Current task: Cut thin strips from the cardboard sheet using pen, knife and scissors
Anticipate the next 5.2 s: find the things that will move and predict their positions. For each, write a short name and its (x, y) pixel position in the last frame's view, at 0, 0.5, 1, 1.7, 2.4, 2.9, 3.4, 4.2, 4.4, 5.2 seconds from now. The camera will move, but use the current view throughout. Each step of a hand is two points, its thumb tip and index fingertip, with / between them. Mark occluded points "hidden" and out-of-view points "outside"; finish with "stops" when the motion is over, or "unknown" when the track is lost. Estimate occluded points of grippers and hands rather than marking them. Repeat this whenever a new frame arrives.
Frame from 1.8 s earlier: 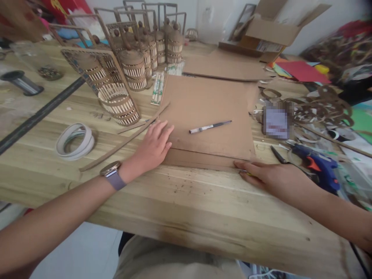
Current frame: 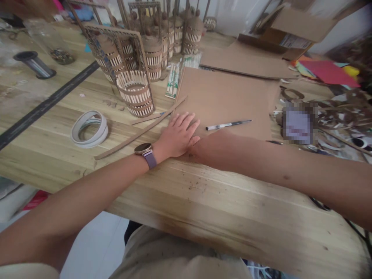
left hand: (197, 137)/(198, 122) (197, 139)/(200, 124) (198, 139)/(199, 124) (199, 139)/(201, 124) (199, 140)/(200, 124) (198, 140)/(201, 125) (199, 140)/(201, 124) (199, 140)/(201, 124) (199, 140)/(201, 125) (201, 143)/(204, 128)
right hand: (200, 152)/(199, 156) (205, 153)/(202, 157) (217, 158)/(210, 161) (215, 157)/(219, 160) (211, 156)/(209, 161) (232, 161)/(221, 163) (234, 162)/(229, 164) (206, 154)/(205, 160) (210, 155)/(207, 161) unknown

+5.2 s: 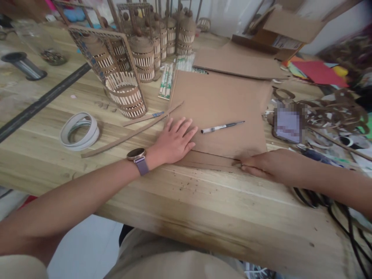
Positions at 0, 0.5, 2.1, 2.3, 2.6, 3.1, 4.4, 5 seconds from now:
wide cardboard strip: (212, 148) (212, 148) (212, 148) (212, 148) (212, 148) (212, 148) (212, 148) (206, 138)

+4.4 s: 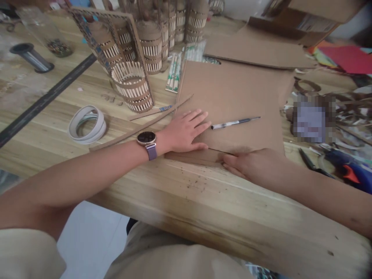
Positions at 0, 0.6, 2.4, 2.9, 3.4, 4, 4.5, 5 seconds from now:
wide cardboard strip: (222, 146) (215, 133) (218, 134) stops
left hand: (206, 146)/(209, 122) (205, 134)/(209, 119) (204, 137)/(211, 119) (204, 132)/(210, 119) (202, 133)/(210, 120) (203, 135)/(211, 119) (202, 132)/(210, 120) (203, 132)/(211, 120)
right hand: (230, 163)/(232, 168) (189, 153)/(194, 157) unknown

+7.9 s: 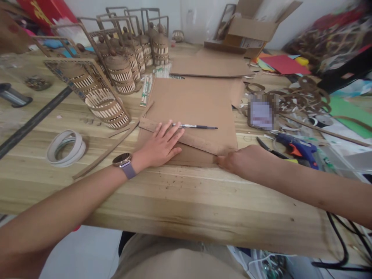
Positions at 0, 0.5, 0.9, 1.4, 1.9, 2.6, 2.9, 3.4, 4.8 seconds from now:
wide cardboard strip: (186, 138) (188, 139) (188, 137) (188, 137) (192, 131) (191, 137) (191, 137) (191, 137) (188, 151)
large cardboard sheet: (190, 118) (190, 118) (190, 118) (191, 116) (192, 113) (193, 119) (193, 119) (191, 120) (191, 130)
left hand: (181, 149)/(183, 130) (180, 149)/(183, 130) (182, 159)/(183, 141) (171, 158)/(176, 152) (178, 151)/(172, 146) (166, 156)/(163, 160) (165, 154)/(166, 155) (175, 157)/(167, 156) (158, 177)/(181, 171)
right hand: (236, 162)/(226, 165) (254, 162)/(253, 167) (215, 141)/(217, 136) (212, 160)/(208, 158) (230, 154)/(226, 159) (230, 157)/(220, 157) (230, 157)/(219, 154) (226, 160)/(216, 152) (212, 156)/(213, 153)

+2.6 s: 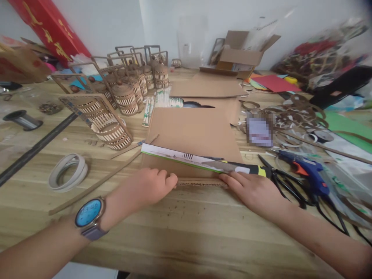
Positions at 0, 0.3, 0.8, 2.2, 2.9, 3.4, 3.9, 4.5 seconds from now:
yellow and black utility knife: (244, 169) (244, 169) (244, 169) (244, 169) (244, 169) (236, 170) (242, 169) (257, 211)
wide cardboard strip: (191, 159) (191, 159) (191, 159) (189, 171) (193, 180) (205, 130) stops
large cardboard sheet: (192, 141) (192, 141) (191, 141) (191, 151) stops
black and white pen: (210, 158) (210, 158) (210, 158) (210, 158) (210, 158) (210, 158) (198, 157) (198, 157)
left hand: (166, 179)/(164, 183) (165, 177)/(167, 178) (176, 180)/(167, 178) (158, 202)/(183, 194) (161, 204)/(183, 195) (160, 201)/(182, 193) (160, 198)/(181, 191) (156, 196)/(180, 190)
right hand: (232, 180)/(222, 178) (232, 179)/(221, 175) (229, 183)/(217, 173) (214, 177)/(215, 173) (213, 188)/(219, 190) (246, 162)/(240, 154) (253, 178)/(243, 169) (264, 219)/(245, 212)

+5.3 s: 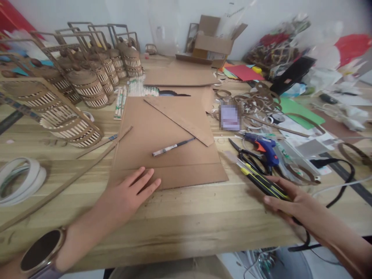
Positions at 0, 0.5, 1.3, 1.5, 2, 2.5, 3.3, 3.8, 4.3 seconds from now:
yellow and black utility knife: (259, 179) (258, 189) (251, 189) (250, 185) (248, 182) (250, 190) (248, 187) (247, 191) (242, 185)
left hand: (132, 191)/(158, 181) (156, 190)/(160, 182) (175, 188)/(191, 185) (175, 184)/(190, 183) (176, 182)/(190, 179) (177, 182)/(191, 179) (181, 179)/(194, 174) (180, 180)/(194, 175) (183, 177)/(194, 171)
right hand: (259, 194)/(260, 181) (263, 195)/(257, 181) (249, 193)/(239, 177) (245, 188)/(237, 174) (244, 184)/(236, 171) (245, 190)/(237, 177) (241, 185)/(236, 173) (241, 189)/(236, 175) (237, 186)/(234, 174)

